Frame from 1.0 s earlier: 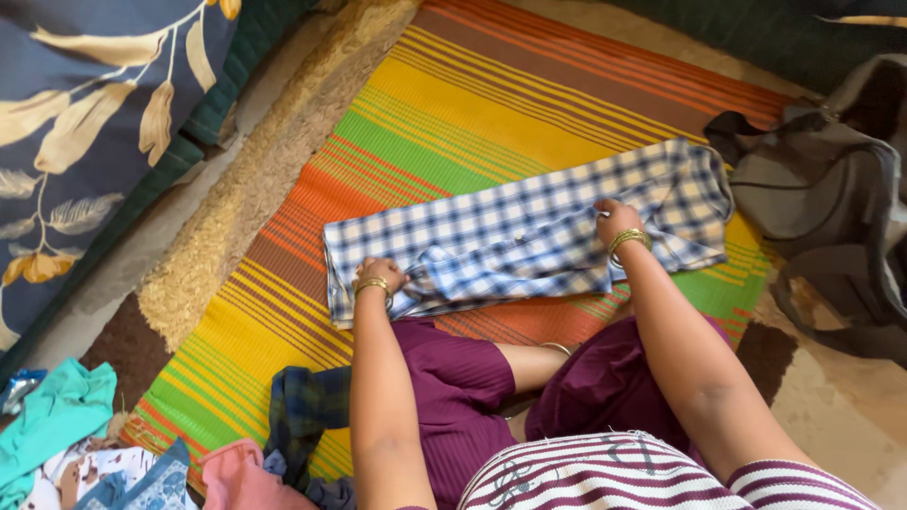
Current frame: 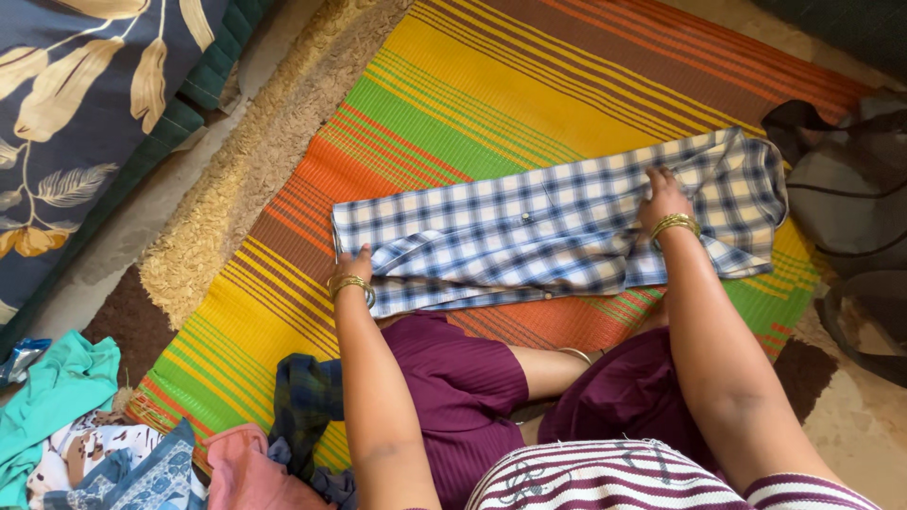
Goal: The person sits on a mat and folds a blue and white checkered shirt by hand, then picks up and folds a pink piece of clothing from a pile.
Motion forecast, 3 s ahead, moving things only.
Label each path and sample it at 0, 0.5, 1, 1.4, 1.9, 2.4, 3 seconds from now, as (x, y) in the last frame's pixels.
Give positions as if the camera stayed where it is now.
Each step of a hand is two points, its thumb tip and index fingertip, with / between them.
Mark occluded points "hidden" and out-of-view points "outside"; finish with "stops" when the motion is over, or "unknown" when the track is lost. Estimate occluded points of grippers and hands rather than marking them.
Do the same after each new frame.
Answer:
left hand: (368, 244)/(349, 255) (360, 257)/(350, 262) (350, 241)/(332, 236) (367, 234)/(316, 231) (377, 239)/(361, 231) (337, 239)/(342, 237) (343, 251)/(335, 255)
right hand: (647, 201)/(649, 169) (674, 191)/(672, 168) (698, 177)/(700, 168) (694, 184)/(703, 165) (689, 177)/(699, 170) (689, 178)/(689, 173) (692, 171)/(693, 162)

